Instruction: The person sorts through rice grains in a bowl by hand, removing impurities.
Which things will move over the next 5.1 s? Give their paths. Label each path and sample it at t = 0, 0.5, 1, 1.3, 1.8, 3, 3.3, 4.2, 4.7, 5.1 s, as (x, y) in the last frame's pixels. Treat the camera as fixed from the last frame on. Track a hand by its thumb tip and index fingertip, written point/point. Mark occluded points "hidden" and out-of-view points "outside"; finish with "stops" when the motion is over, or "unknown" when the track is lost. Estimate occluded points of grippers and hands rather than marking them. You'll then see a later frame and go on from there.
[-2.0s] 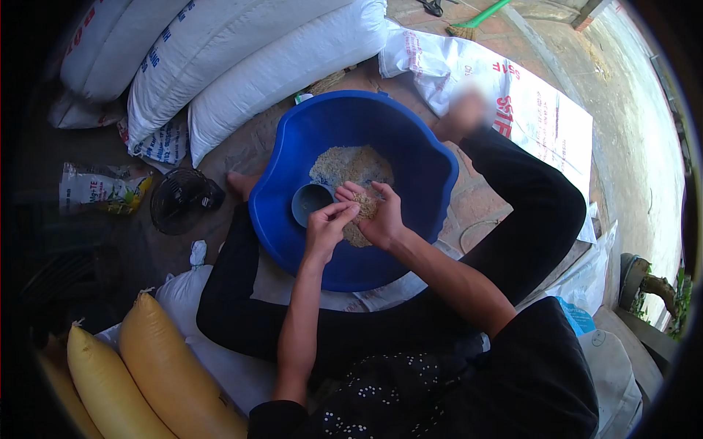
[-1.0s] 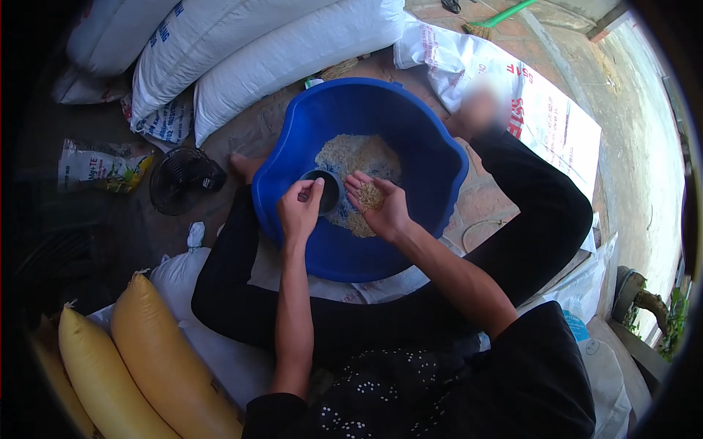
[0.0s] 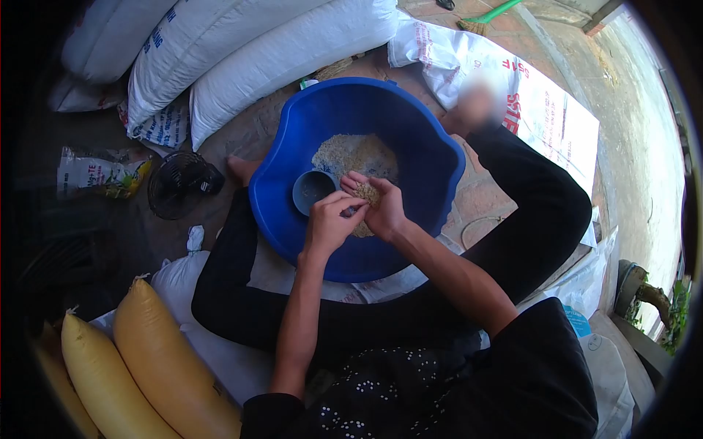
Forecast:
left hand: (364, 208)/(363, 199) (363, 200)/(361, 195) (324, 186)/(331, 181) (307, 188)/(306, 184) (364, 206)/(363, 194) (350, 194)/(357, 191) (327, 188)/(336, 182) (366, 206)/(363, 196) (369, 208)/(365, 198) (361, 199)/(361, 192)

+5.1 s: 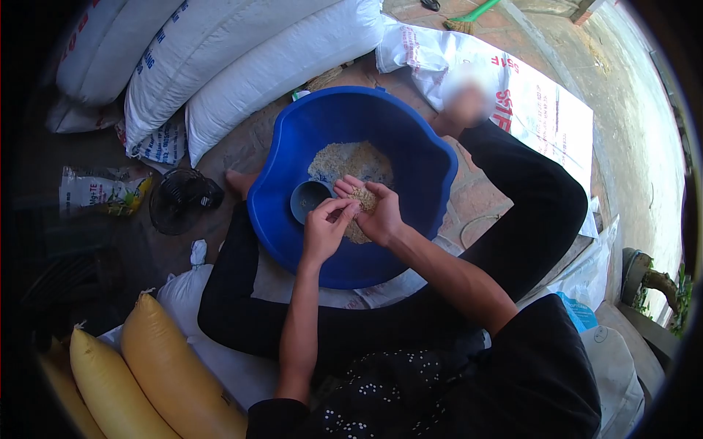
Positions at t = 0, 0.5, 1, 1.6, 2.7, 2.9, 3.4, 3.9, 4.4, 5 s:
left hand: (355, 206)/(355, 200) (343, 202)/(350, 200) (352, 203)/(351, 201) (347, 202)/(349, 203) (308, 199)/(302, 198) (314, 194)/(311, 189) (374, 215)/(371, 200) (371, 215)/(368, 205) (348, 209)/(352, 205) (302, 195)/(305, 193)

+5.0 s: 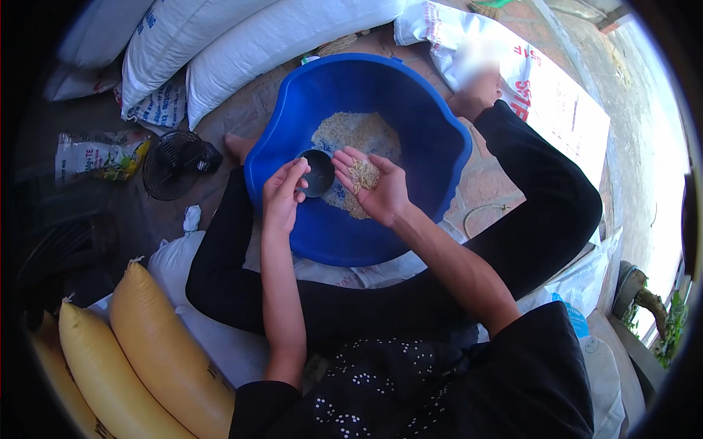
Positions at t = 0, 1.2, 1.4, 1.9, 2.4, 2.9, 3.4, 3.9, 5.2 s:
left hand: (304, 163)/(307, 162) (345, 178)/(342, 167) (344, 178)/(343, 168) (329, 169)/(337, 162) (303, 168)/(308, 166) (296, 159)/(297, 158) (344, 179)/(342, 167) (339, 174)/(339, 168) (356, 192)/(352, 179)

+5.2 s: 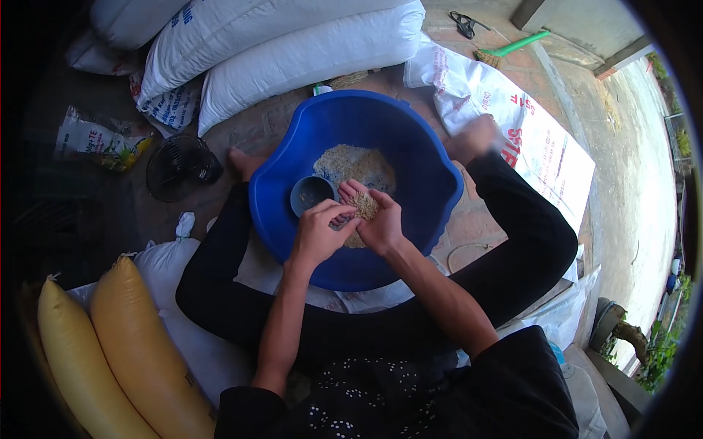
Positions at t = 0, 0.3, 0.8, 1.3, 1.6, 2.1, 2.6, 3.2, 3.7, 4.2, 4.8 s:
left hand: (357, 221)/(354, 209) (360, 219)/(358, 211) (348, 206)/(351, 202) (319, 194)/(327, 191) (324, 195)/(328, 193) (336, 200)/(336, 195) (301, 189)/(303, 187) (319, 189)/(328, 187) (360, 216)/(360, 203) (365, 225)/(364, 207) (369, 232)/(372, 219)
right hand: (374, 191)/(350, 180) (373, 192)/(349, 182) (374, 191)/(349, 181) (373, 190)/(348, 179) (372, 190)/(346, 179) (373, 190)/(349, 179) (377, 197)/(362, 190) (373, 181)/(355, 165) (388, 172)/(359, 162) (386, 173)/(343, 169) (377, 186)/(336, 189)

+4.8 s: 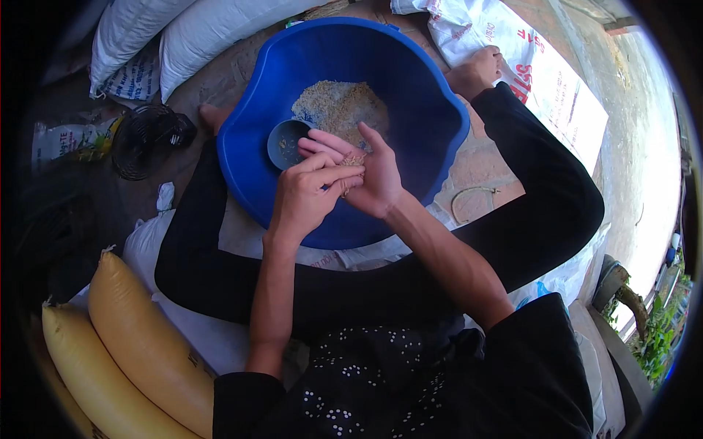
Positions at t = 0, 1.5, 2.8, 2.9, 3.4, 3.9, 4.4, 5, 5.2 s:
handful of rice grains: (353, 165) (355, 161) (367, 163) (367, 162) (367, 160) (362, 163) (372, 162) (359, 149) (359, 148)
left hand: (355, 182)/(358, 166) (288, 145)/(285, 140) (362, 179)/(367, 162) (363, 179)/(368, 164) (364, 175)/(366, 162) (339, 165)/(347, 156) (295, 145)/(293, 140) (336, 158)/(336, 144) (339, 160)/(336, 145)
right hand: (363, 124)/(311, 133) (376, 116)/(330, 109) (389, 117)/(334, 120) (387, 118)/(333, 121) (387, 117)/(334, 118) (388, 117)/(334, 113) (380, 143)/(359, 133) (369, 131)/(348, 123) (369, 132)/(347, 123)

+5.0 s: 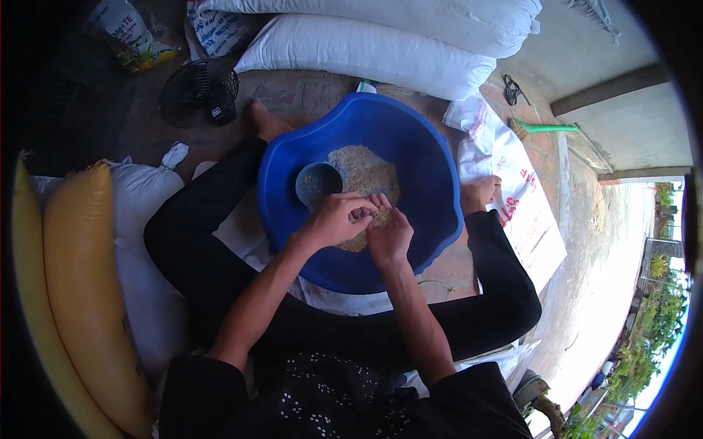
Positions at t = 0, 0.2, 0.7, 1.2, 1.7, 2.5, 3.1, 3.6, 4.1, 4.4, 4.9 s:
left hand: (369, 217)/(374, 207) (368, 220)/(372, 208) (374, 225)/(376, 213) (377, 223)/(380, 216) (362, 194)/(363, 187) (328, 171)/(329, 175) (326, 181)/(323, 168) (364, 198)/(365, 186) (375, 215)/(383, 204) (373, 215)/(377, 206) (369, 209)/(370, 205)

